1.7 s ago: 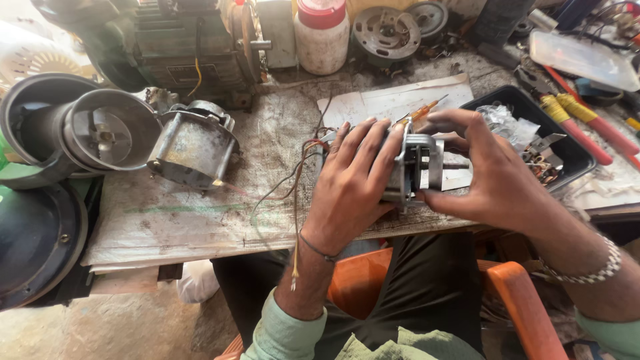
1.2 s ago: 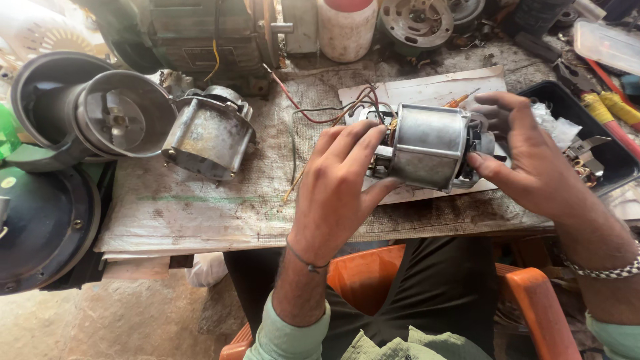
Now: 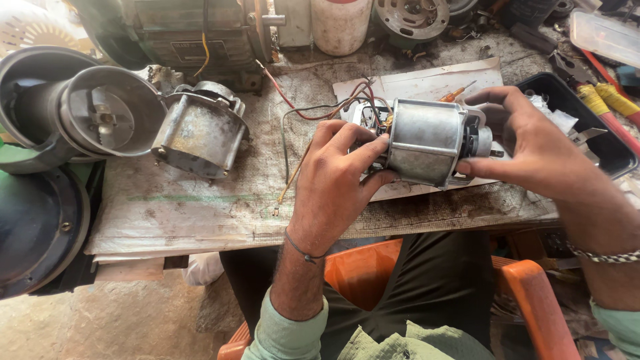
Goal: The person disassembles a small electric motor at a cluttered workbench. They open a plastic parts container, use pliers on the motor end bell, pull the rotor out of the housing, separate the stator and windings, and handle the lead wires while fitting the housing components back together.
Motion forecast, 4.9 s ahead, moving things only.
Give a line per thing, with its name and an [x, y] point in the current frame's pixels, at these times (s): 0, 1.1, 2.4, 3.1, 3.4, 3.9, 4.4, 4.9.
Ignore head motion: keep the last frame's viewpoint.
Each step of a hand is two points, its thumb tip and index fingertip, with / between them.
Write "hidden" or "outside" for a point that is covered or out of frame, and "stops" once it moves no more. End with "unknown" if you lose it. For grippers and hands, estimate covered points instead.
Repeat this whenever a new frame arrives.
silver electric motor with lead wires: [425, 142] [424, 142] [424, 163] [423, 162] [422, 160] [423, 161] [421, 154] [421, 153]
left hand: [388, 179]/[387, 140] [392, 177]/[361, 110] [386, 202]/[364, 129] [387, 201]/[359, 134] [386, 201]/[357, 135] [387, 201]/[357, 137] [397, 200]/[384, 137] [463, 192]/[381, 117]
right hand: [464, 167]/[469, 103] [477, 138]/[488, 88] [464, 209]/[507, 114] [459, 204]/[501, 113] [454, 205]/[502, 115] [458, 200]/[495, 113] [588, 105]/[609, 86] [581, 120]/[591, 97]

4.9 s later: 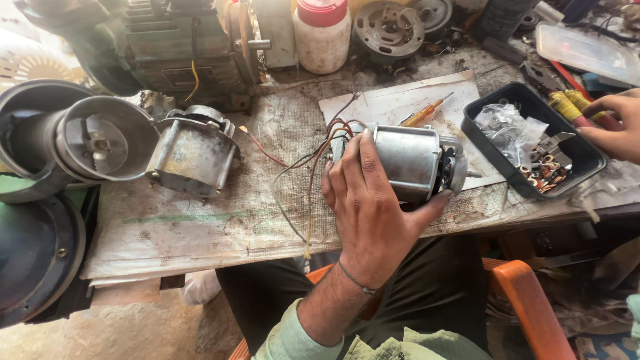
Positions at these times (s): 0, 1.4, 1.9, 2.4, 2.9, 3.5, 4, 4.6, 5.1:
silver electric motor with lead wires: [405, 163] [368, 162] [371, 165] [366, 160] [371, 160] [381, 162] [380, 160] [386, 154] [395, 141]
pliers with red and yellow handles: [570, 105] [547, 154] [521, 146] [622, 109] [573, 111] stops
left hand: [447, 198]/[364, 132] [352, 168]/[310, 152] [363, 168]/[318, 150] [392, 172]/[341, 143] [415, 182]/[346, 126] [396, 208]/[344, 119] [400, 208]/[342, 111] [387, 199]/[340, 108] [347, 183]/[345, 133]
right hand: [556, 124]/[564, 102] [509, 163]/[514, 118] [512, 153]/[514, 119] [582, 123]/[625, 88] [445, 211]/[450, 149] [405, 186]/[431, 122] [425, 154]/[436, 120] [414, 216]/[437, 117] [431, 160]/[428, 106]

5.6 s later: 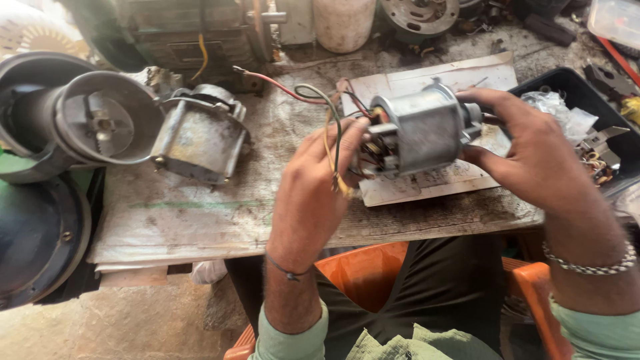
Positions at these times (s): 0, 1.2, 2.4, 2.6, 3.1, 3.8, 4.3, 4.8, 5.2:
silver electric motor with lead wires: [418, 130] [409, 117] [407, 118] [404, 119] [406, 119] [418, 132] [415, 131] [410, 118] [413, 116]
black plastic tray of small parts: [575, 128] [575, 128] [575, 128] [575, 128] [575, 128] [575, 128] [597, 114] [601, 103] [612, 110]
left hand: [349, 164]/[362, 117] [344, 163]/[337, 99] [341, 167]/[334, 106] [324, 164]/[316, 125] [318, 150]/[319, 141] [354, 186]/[361, 114] [351, 181]/[352, 119] [381, 194]/[359, 143] [394, 178]/[368, 142]
right hand: [457, 156]/[463, 94] [446, 137]/[473, 82] [444, 135]/[472, 81] [445, 135]/[473, 82] [447, 135]/[472, 82] [521, 179]/[605, 68] [556, 144]/[571, 109] [546, 123]/outside [452, 147]/[458, 101]

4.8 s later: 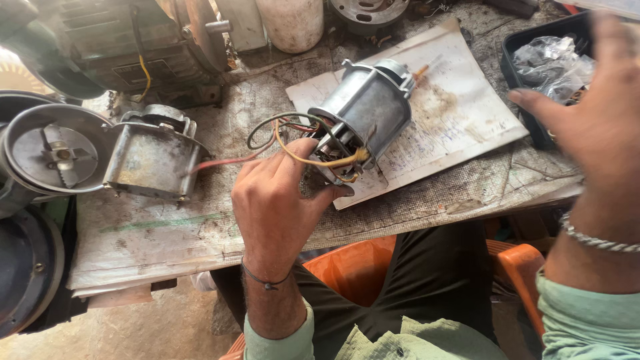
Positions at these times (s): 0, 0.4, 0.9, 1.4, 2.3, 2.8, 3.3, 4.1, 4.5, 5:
silver electric motor with lead wires: [364, 114] [365, 112] [377, 108] [380, 107] [381, 102] [391, 102] [396, 134] [378, 127] [415, 121] [422, 127]
left hand: [347, 193]/[314, 145] [355, 176]/[322, 144] [399, 174]/[357, 143] [354, 163]/[315, 127] [349, 175]/[359, 135] [376, 213]/[313, 124] [428, 225]/[335, 98] [416, 200]/[332, 98] [416, 200]/[332, 104] [394, 183]/[329, 111]
right hand: [517, 100]/[608, 19] [420, 136]/[420, 89] [410, 157]/[432, 73] [432, 142]/[428, 66] [378, 179]/[426, 84] [411, 150]/[427, 82] [411, 180]/[427, 111] [413, 185]/[430, 98] [475, 176]/[501, 96] [473, 196]/[514, 100]

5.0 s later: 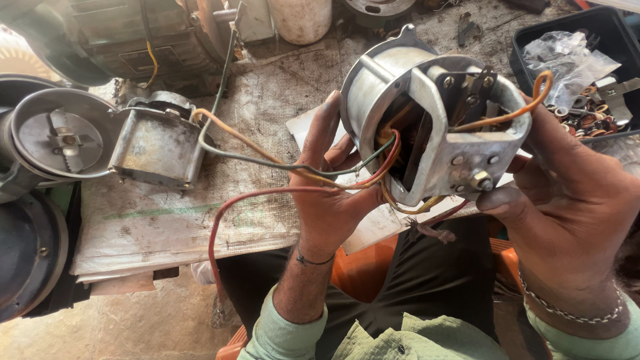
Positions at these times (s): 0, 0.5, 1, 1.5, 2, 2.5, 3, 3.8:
silver electric motor with lead wires: [430, 118] [424, 115] [423, 112] [374, 107] [366, 106] [367, 108] [372, 104] [376, 100]
left hand: [400, 175]/[335, 102] [396, 189]/[325, 107] [397, 188]/[326, 108] [384, 163]/[320, 103] [356, 169]/[344, 87] [360, 169]/[326, 83] [364, 164]/[335, 86] [363, 162]/[345, 89]
right hand: [480, 187]/[525, 91] [472, 177]/[519, 86] [470, 176]/[514, 83] [430, 147]/[441, 92] [418, 161]/[440, 107] [439, 177]/[464, 106] [422, 176]/[420, 154] [468, 183]/[450, 171]

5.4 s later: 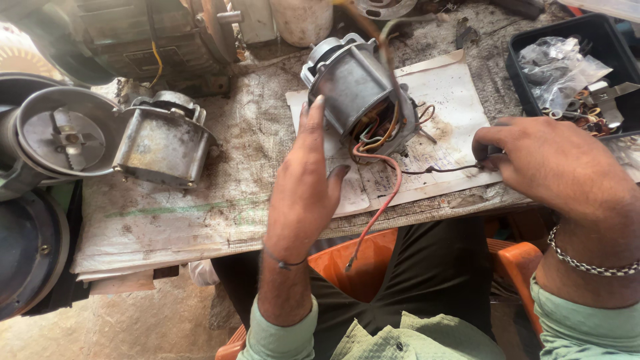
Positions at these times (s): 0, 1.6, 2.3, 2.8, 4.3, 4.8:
tarnished metal motor housing: [163, 141] [179, 148] [235, 131] [234, 130] [226, 130] [226, 130]
clear flat plastic box: [606, 6] [606, 6] [606, 6] [606, 6] [621, 2] outside
left hand: [341, 169]/[312, 97] [227, 167]/[133, 125] [268, 156]/[175, 104] [265, 156]/[172, 103] [256, 150]/[160, 104] [258, 147]/[162, 105]

